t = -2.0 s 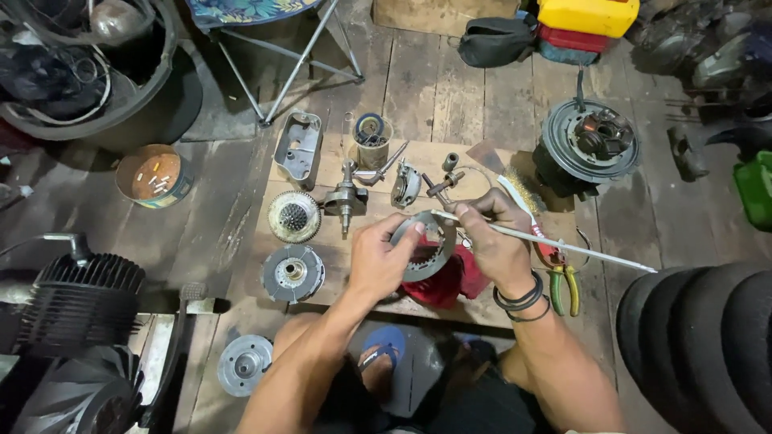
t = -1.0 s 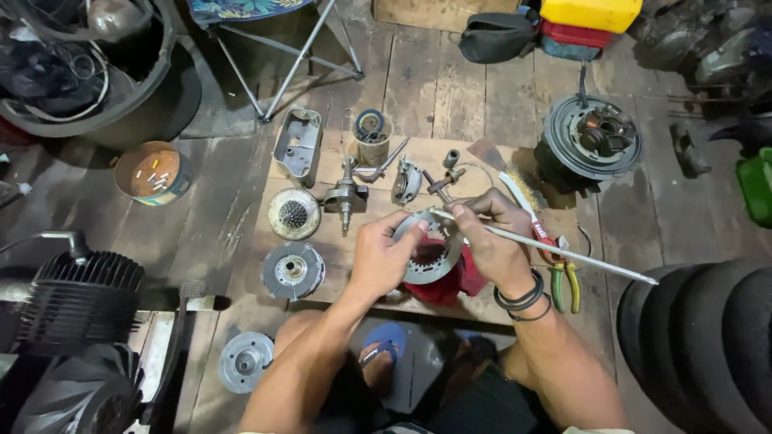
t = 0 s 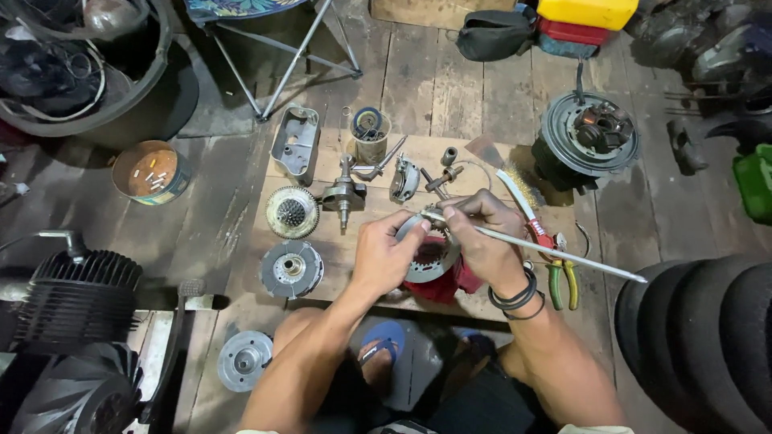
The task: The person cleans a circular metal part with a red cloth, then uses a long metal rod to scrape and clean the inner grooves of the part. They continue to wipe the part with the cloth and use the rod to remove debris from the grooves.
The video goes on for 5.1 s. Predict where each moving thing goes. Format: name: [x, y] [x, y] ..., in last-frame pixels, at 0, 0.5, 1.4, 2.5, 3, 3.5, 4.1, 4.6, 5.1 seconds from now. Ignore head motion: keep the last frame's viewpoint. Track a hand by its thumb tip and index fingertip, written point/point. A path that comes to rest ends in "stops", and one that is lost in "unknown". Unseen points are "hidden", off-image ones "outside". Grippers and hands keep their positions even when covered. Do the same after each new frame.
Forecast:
long metal rod: [536, 247] [540, 243] [546, 250] [537, 249] [536, 248] [547, 245] [541, 245] [540, 244] [559, 238]
right hand: [443, 209]/[452, 225] [447, 210]/[454, 226] [472, 197]/[475, 196] [440, 219]/[447, 216] [441, 221]/[446, 220] [451, 217]/[456, 213] [437, 221]/[446, 217] [443, 223]/[450, 220] [456, 220]/[461, 220]

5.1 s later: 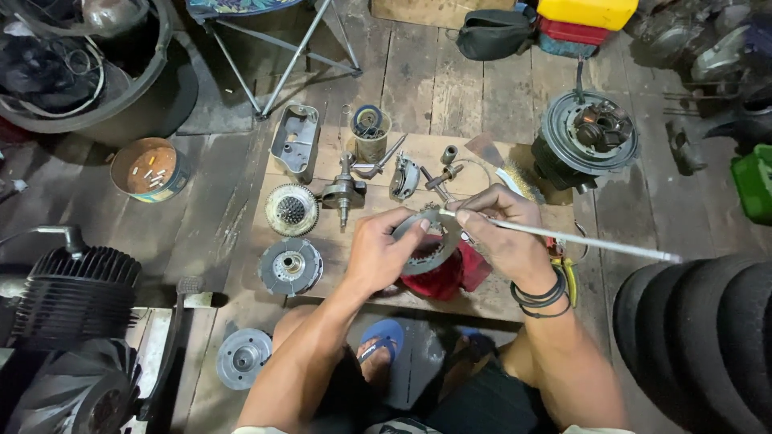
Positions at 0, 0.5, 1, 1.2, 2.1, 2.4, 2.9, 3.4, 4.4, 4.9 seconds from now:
long metal rod: [560, 236] [557, 220] [555, 219] [556, 220] [551, 222] [546, 223] [542, 223] [547, 257] [530, 261] [529, 260]
left hand: [422, 225]/[422, 235] [422, 233]/[426, 235] [419, 233]/[423, 237] [420, 235]/[422, 239] [422, 240]/[425, 242] [425, 241]/[424, 243] [424, 243]/[421, 247] [416, 220]/[415, 230] [417, 223]/[418, 231] [418, 226]/[418, 234]
right hand: [457, 217]/[462, 217] [463, 220]/[471, 218] [460, 220]/[470, 219] [456, 222]/[465, 220] [453, 227]/[459, 225] [447, 229]/[454, 226] [447, 230]/[452, 225] [448, 217]/[453, 214] [438, 213]/[442, 217] [438, 217]/[443, 217]

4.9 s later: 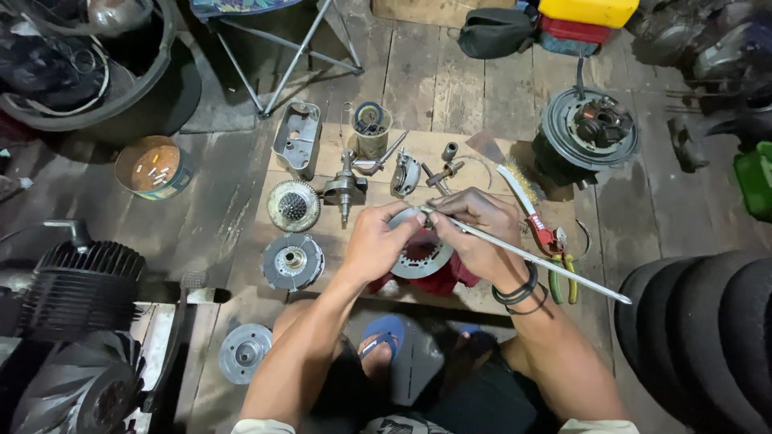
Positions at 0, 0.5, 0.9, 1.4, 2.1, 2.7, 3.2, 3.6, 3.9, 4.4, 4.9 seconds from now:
toothed metal ring plate: [420, 242] [421, 243] [421, 242] [422, 243] [416, 212] [440, 217] [494, 186] [496, 188] [493, 188] [474, 226] [469, 232]
long metal rod: [526, 254] [527, 257] [525, 257] [526, 255] [525, 242] [540, 256] [573, 236] [573, 240] [574, 239] [508, 274] [520, 277]
red cloth: [431, 272] [431, 272] [431, 272] [431, 272] [431, 272] [431, 272] [431, 259] [433, 258] [443, 256] [448, 257] [452, 269]
left hand: [417, 222]/[417, 230] [416, 223]/[417, 231] [418, 224]/[418, 232] [416, 226]/[419, 233] [400, 187]/[404, 196] [403, 194]/[399, 191] [396, 265]/[394, 242] [378, 240]/[376, 246] [394, 228]/[409, 203] [433, 210]/[438, 188] [437, 210]/[440, 206]
right hand: [437, 212]/[442, 213] [438, 216]/[444, 215] [435, 215]/[440, 213] [435, 216]/[441, 215] [444, 200]/[446, 189] [470, 200]/[465, 194] [529, 175]/[525, 171] [527, 177]/[522, 173] [527, 177]/[520, 173] [471, 201]/[474, 197] [480, 194]/[476, 199]

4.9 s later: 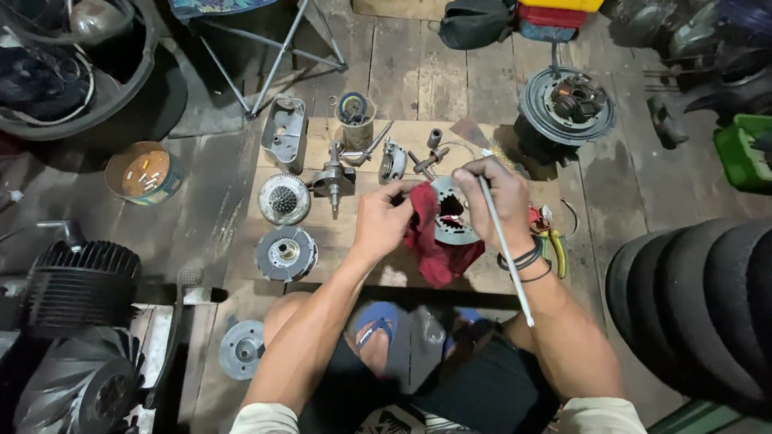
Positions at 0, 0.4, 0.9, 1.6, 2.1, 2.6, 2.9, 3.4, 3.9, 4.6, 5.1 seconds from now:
toothed metal ring plate: [454, 211] [485, 177] [459, 205] [453, 222] [467, 183] [437, 200] [440, 208] [440, 207] [439, 206] [442, 204] [435, 203]
long metal rod: [505, 251] [551, 224] [506, 249] [509, 247] [536, 224] [499, 239] [487, 249] [498, 244] [493, 245] [490, 248] [471, 259]
red cloth: [434, 239] [440, 247] [423, 225] [428, 231] [427, 220] [420, 227] [427, 237] [426, 241] [427, 241] [428, 241] [423, 237]
left hand: [423, 194]/[426, 190] [433, 214]/[436, 206] [397, 186]/[402, 196] [422, 200]/[422, 201] [421, 197]/[424, 197] [412, 198]/[410, 181] [422, 198]/[428, 200] [413, 212]/[424, 180] [419, 226]/[429, 201] [427, 226]/[429, 213] [421, 200]/[418, 204]
right hand: [462, 173]/[459, 179] [521, 137]/[513, 139] [461, 174]/[474, 173] [447, 180]/[453, 186] [498, 144]/[494, 150] [458, 164]/[455, 169] [451, 168]/[453, 179] [457, 166]/[457, 174] [454, 166]/[458, 175] [461, 162]/[465, 171] [453, 170]/[458, 178]

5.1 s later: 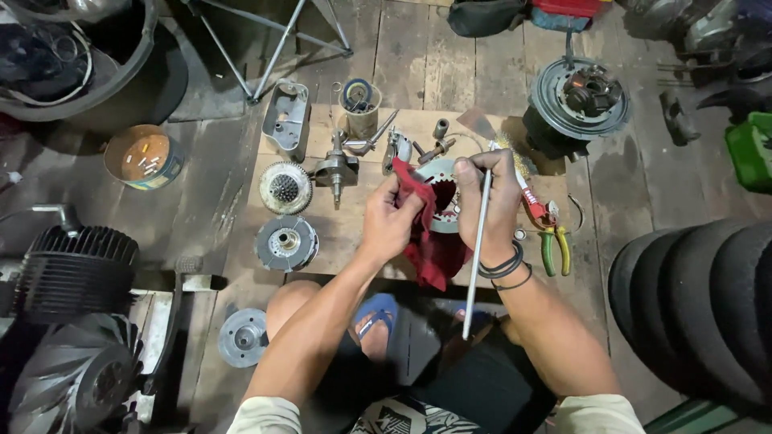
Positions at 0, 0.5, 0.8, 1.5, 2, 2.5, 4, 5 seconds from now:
toothed metal ring plate: [442, 195] [453, 185] [445, 191] [386, 170] [385, 139] [394, 147] [395, 166] [397, 164]
long metal rod: [478, 254] [508, 237] [499, 247] [460, 250] [470, 254] [538, 222] [427, 224] [425, 238]
red cloth: [429, 231] [423, 215] [432, 232] [408, 225] [401, 209] [428, 193] [415, 191] [410, 189]
left hand: [427, 192]/[424, 196] [387, 179]/[403, 208] [431, 185]/[429, 186] [345, 155]/[362, 158] [363, 151]/[356, 142] [376, 145]/[361, 135] [372, 157]/[368, 150] [372, 156]/[368, 151]
right hand: [462, 162]/[467, 170] [487, 147]/[486, 155] [473, 157]/[471, 164] [426, 212]/[439, 191] [448, 213]/[456, 196] [495, 173]/[490, 173] [442, 195]/[417, 184] [429, 210]/[429, 207]

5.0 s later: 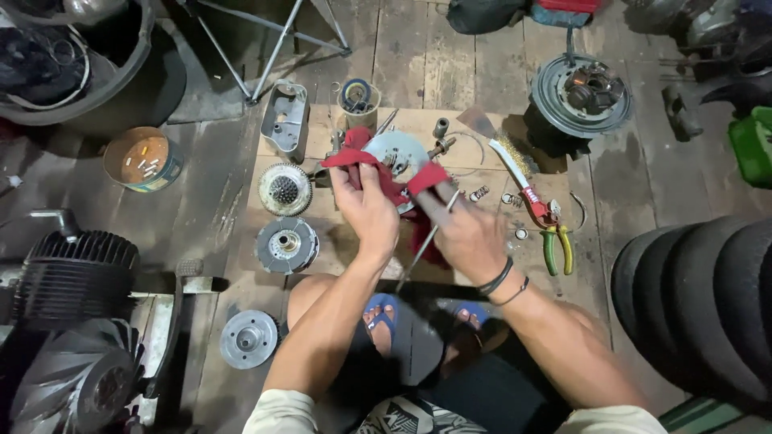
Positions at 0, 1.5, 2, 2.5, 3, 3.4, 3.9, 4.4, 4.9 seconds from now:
toothed metal ring plate: [397, 168] [396, 169] [364, 157] [303, 175] [343, 162] [341, 163] [345, 160] [382, 151] [410, 130]
long metal rod: [426, 242] [428, 232] [505, 176] [456, 185] [406, 215] [412, 222] [422, 213] [428, 217] [435, 196]
red cloth: [410, 193] [416, 205] [419, 194] [380, 220] [369, 222] [368, 231] [372, 221] [391, 202] [406, 179]
left hand: [371, 159]/[367, 155] [373, 160]/[365, 150] [340, 168]/[326, 157] [281, 196]/[269, 183] [324, 200]/[314, 185] [319, 193]/[306, 174] [323, 191]/[321, 190] [364, 159]/[369, 154] [405, 131]/[399, 131]
right hand: [430, 214]/[430, 211] [442, 196]/[423, 179] [465, 145]/[464, 135] [407, 146]/[394, 126] [374, 158]/[369, 151] [377, 174]/[372, 167] [381, 171]/[377, 164] [408, 168]/[405, 153] [431, 140]/[434, 130]

